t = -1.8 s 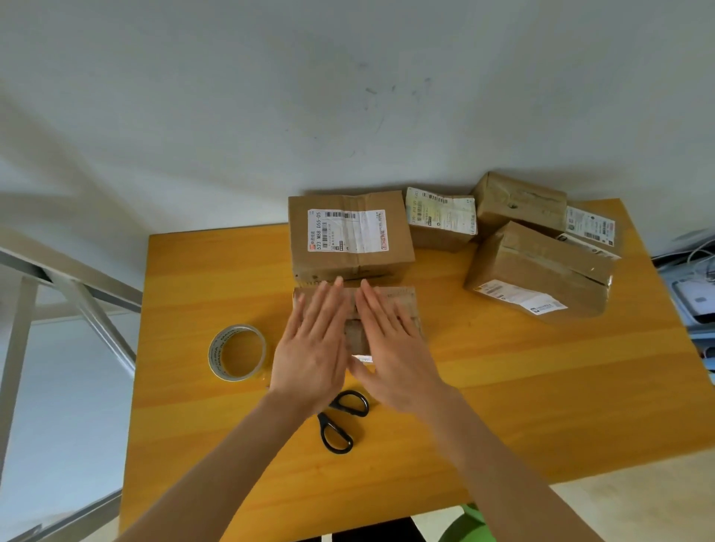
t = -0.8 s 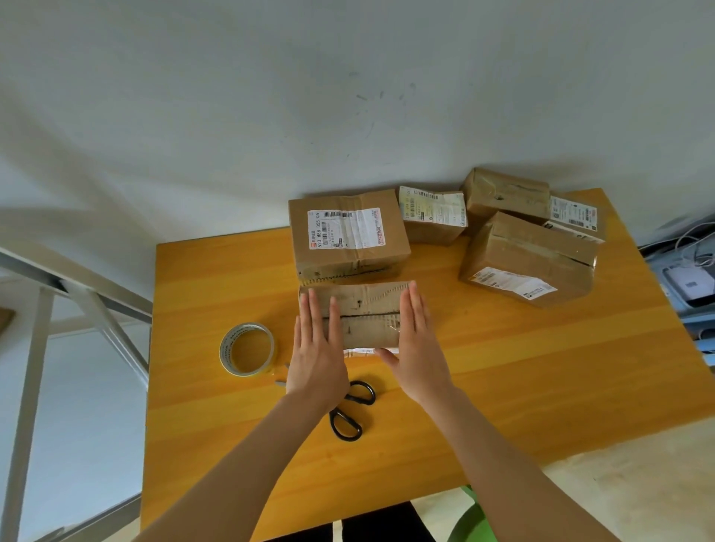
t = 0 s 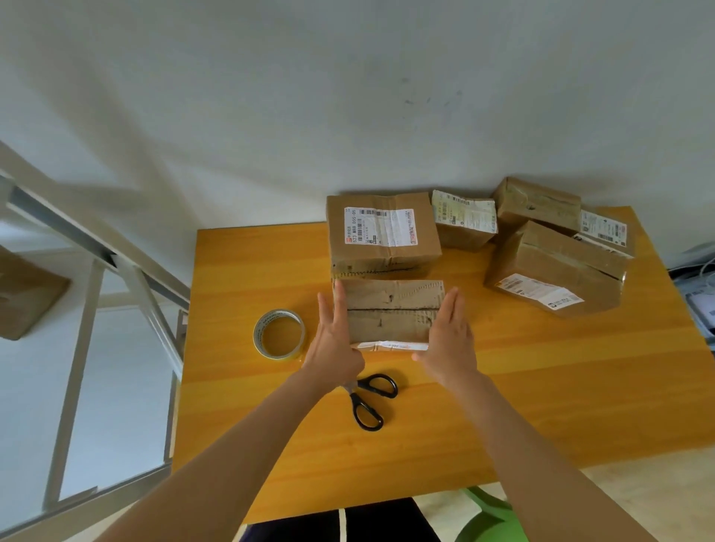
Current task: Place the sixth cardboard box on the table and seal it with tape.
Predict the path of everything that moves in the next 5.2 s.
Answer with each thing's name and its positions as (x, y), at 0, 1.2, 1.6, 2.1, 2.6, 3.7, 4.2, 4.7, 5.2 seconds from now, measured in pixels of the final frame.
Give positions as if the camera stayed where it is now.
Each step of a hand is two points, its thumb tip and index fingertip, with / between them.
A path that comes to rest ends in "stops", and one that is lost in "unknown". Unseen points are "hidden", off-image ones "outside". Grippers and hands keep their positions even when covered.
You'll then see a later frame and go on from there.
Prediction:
small cardboard box with white side label: (391, 314) (391, 314) (391, 314) (391, 314) (391, 314) (391, 314) (391, 314) (391, 314) (362, 310)
roll of yellowish packing tape: (279, 334) (280, 302) (287, 301) (282, 322) (295, 320) (289, 314) (293, 315) (294, 319) (287, 293)
left hand: (352, 348)/(338, 275) (269, 331)/(269, 316) (273, 320)/(272, 319) (271, 316)/(275, 316) (283, 311)/(291, 310) (273, 313)/(275, 295) (277, 314)/(284, 292) (275, 317)/(288, 291) (263, 291)/(278, 258)
right hand: (415, 347)/(452, 286) (304, 297)/(308, 296) (316, 280)/(315, 282) (305, 295)/(328, 278) (322, 297)/(321, 300) (347, 296)/(348, 301) (345, 295)/(369, 312) (301, 336)/(336, 268) (315, 334)/(327, 248)

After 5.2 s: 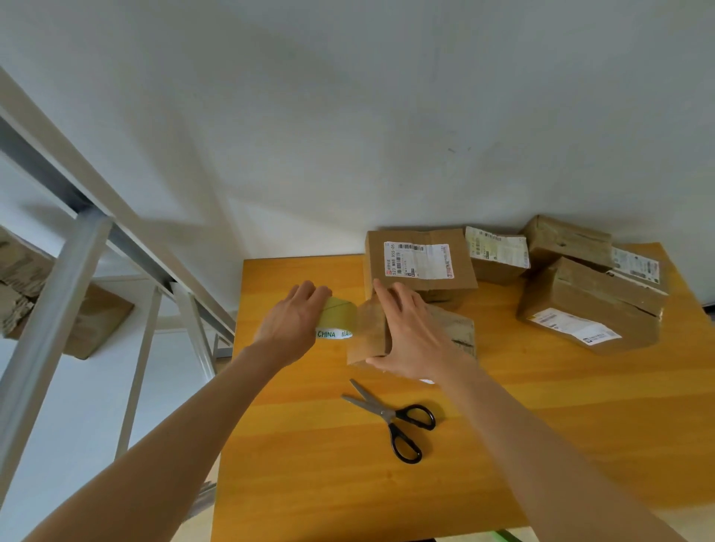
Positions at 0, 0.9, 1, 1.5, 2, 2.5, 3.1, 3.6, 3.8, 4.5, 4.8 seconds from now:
small cardboard box with white side label: (408, 339) (430, 350) (415, 340) (404, 343) (414, 334) (426, 334) (419, 334) (433, 340) (429, 342) (406, 351) (407, 356)
roll of yellowish packing tape: (333, 320) (383, 304) (373, 289) (380, 293) (343, 290) (357, 302) (356, 313) (356, 316) (357, 312) (408, 317) (432, 333)
left hand: (313, 317)/(327, 287) (352, 309)/(365, 274) (346, 294)/(353, 267) (343, 295)/(362, 269) (311, 294)/(334, 262) (331, 310)/(349, 278) (335, 319)/(352, 282) (339, 316)/(361, 273) (337, 310)/(358, 262) (379, 320)/(385, 299) (400, 334)/(408, 313)
right hand: (362, 361)/(375, 279) (401, 354)/(420, 273) (397, 347)/(413, 264) (394, 350)/(413, 280) (416, 358)/(434, 287) (430, 363)/(449, 293) (407, 363)/(441, 273) (382, 354)/(391, 280) (385, 357)/(396, 289) (420, 374)/(428, 301) (426, 387)/(439, 320)

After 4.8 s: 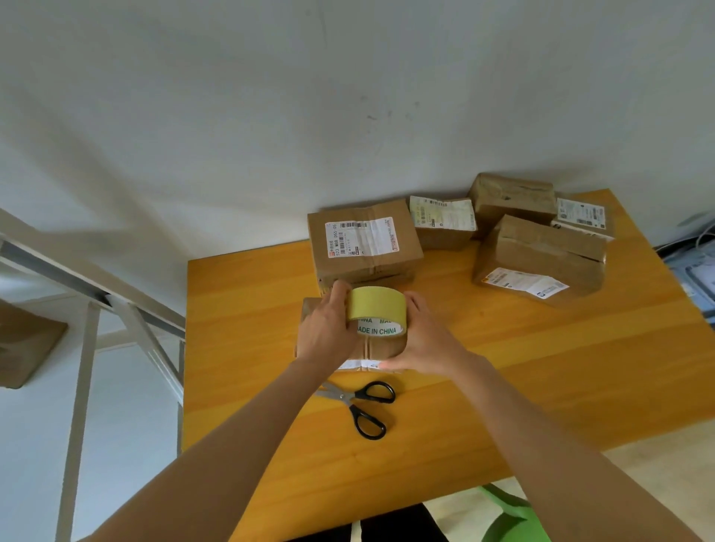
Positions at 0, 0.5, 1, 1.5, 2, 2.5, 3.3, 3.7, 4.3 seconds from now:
small cardboard box with white side label: (355, 338) (363, 338) (359, 332) (355, 332) (353, 332) (354, 332) (355, 331) (356, 331) (304, 305)
roll of yellowish packing tape: (377, 311) (370, 309) (328, 305) (303, 305) (276, 317) (258, 313) (269, 326) (269, 326) (259, 273)
left hand: (345, 316)/(349, 294) (338, 314)/(346, 289) (297, 310)/(303, 283) (272, 310)/(279, 290) (246, 322)/(251, 297) (228, 331)/(245, 299) (248, 334)/(254, 300) (246, 329)/(254, 297) (227, 271)/(228, 241)
right hand: (375, 366)/(385, 296) (383, 367)/(391, 296) (383, 364)/(392, 294) (383, 365)/(392, 296) (382, 365)/(391, 296) (383, 366)/(391, 296) (381, 366)/(392, 286) (293, 367)/(295, 281) (286, 328)/(295, 243)

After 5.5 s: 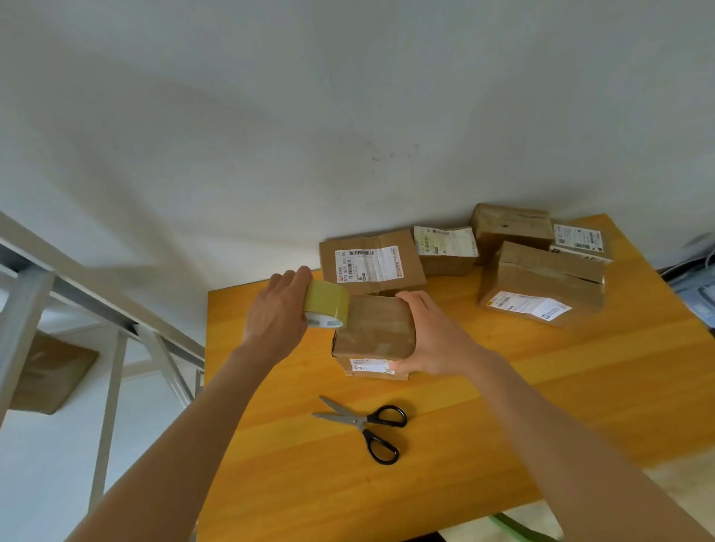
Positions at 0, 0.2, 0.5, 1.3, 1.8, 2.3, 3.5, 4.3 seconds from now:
small cardboard box with white side label: (374, 335) (377, 334) (380, 335) (366, 332) (376, 333) (380, 330) (390, 327) (390, 327)
roll of yellowish packing tape: (324, 304) (314, 309) (317, 317) (321, 321) (317, 324) (300, 343) (295, 339) (289, 341)
black-handled scissors: (364, 424) (364, 424) (364, 424) (364, 424) (364, 424) (364, 424) (362, 428) (351, 379)
left hand: (297, 303)/(303, 282) (294, 306)/(295, 284) (297, 315)/(300, 295) (300, 321)/(303, 304) (291, 330)/(300, 303) (294, 333)/(309, 305) (327, 341)/(325, 320) (330, 328)/(326, 322)
right hand: (386, 367)/(393, 293) (390, 368)/(396, 294) (393, 370)/(399, 296) (352, 376)/(372, 282) (353, 366)/(353, 288) (366, 365)/(358, 282) (374, 436)/(381, 419) (332, 378)/(347, 406)

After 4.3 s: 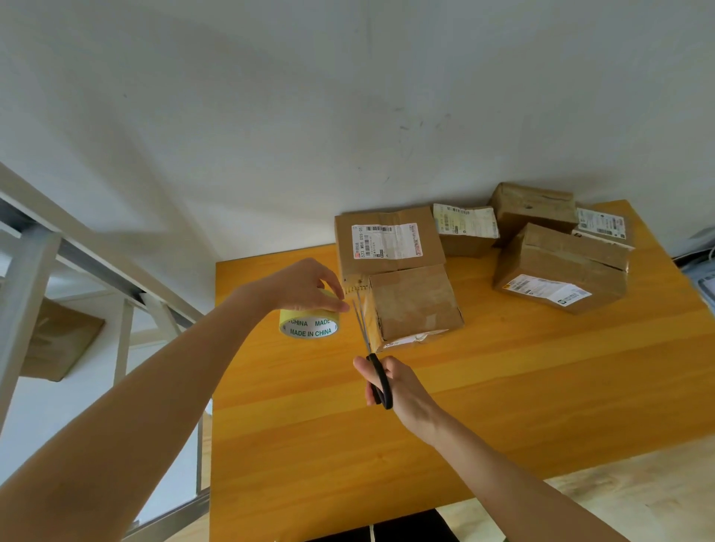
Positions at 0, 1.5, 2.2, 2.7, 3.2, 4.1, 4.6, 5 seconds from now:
small cardboard box with white side label: (413, 305) (413, 305) (413, 305) (413, 305) (417, 295) (408, 302) (362, 310) (362, 314)
roll of yellowish packing tape: (308, 316) (302, 311) (305, 347) (314, 359) (307, 358) stops
black-handled scissors: (372, 358) (382, 347) (384, 356) (390, 370) (399, 399) (397, 405) stops
left hand: (350, 305)/(345, 298) (328, 307)/(321, 300) (311, 345)/(319, 339) (319, 341)/(332, 334) (403, 301)/(370, 266) (471, 314)/(450, 271) (407, 306)/(378, 252) (362, 302)/(310, 269)
right hand: (355, 355)/(366, 384) (359, 353)/(387, 368) (361, 358)/(381, 366) (374, 387)/(412, 374) (402, 400)/(412, 382) (449, 342)/(440, 345) (404, 296)/(395, 275) (380, 289)/(396, 277)

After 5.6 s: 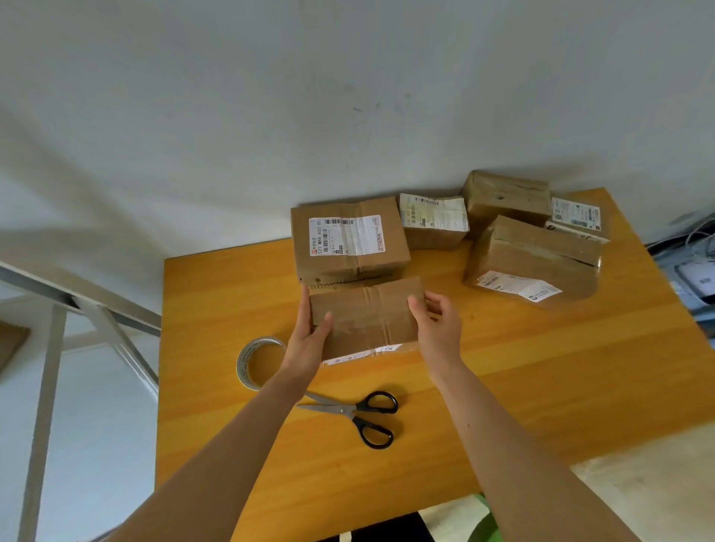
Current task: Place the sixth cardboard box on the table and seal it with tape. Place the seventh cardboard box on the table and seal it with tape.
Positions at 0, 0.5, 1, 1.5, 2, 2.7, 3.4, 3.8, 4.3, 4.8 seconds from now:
small cardboard box with white side label: (365, 320) (367, 321) (373, 316) (474, 304) (482, 289) (495, 288) stops
left hand: (334, 310)/(307, 280) (338, 317)/(325, 283) (367, 340)/(364, 303) (467, 317)/(483, 284) (473, 296)/(494, 267) (369, 360)/(397, 310) outside outside outside outside
right hand: (413, 294)/(419, 290) (401, 307)/(419, 276) (413, 340)/(385, 300) (507, 356)/(494, 304) (515, 344)/(504, 289) (468, 387)/(475, 326) outside outside outside outside

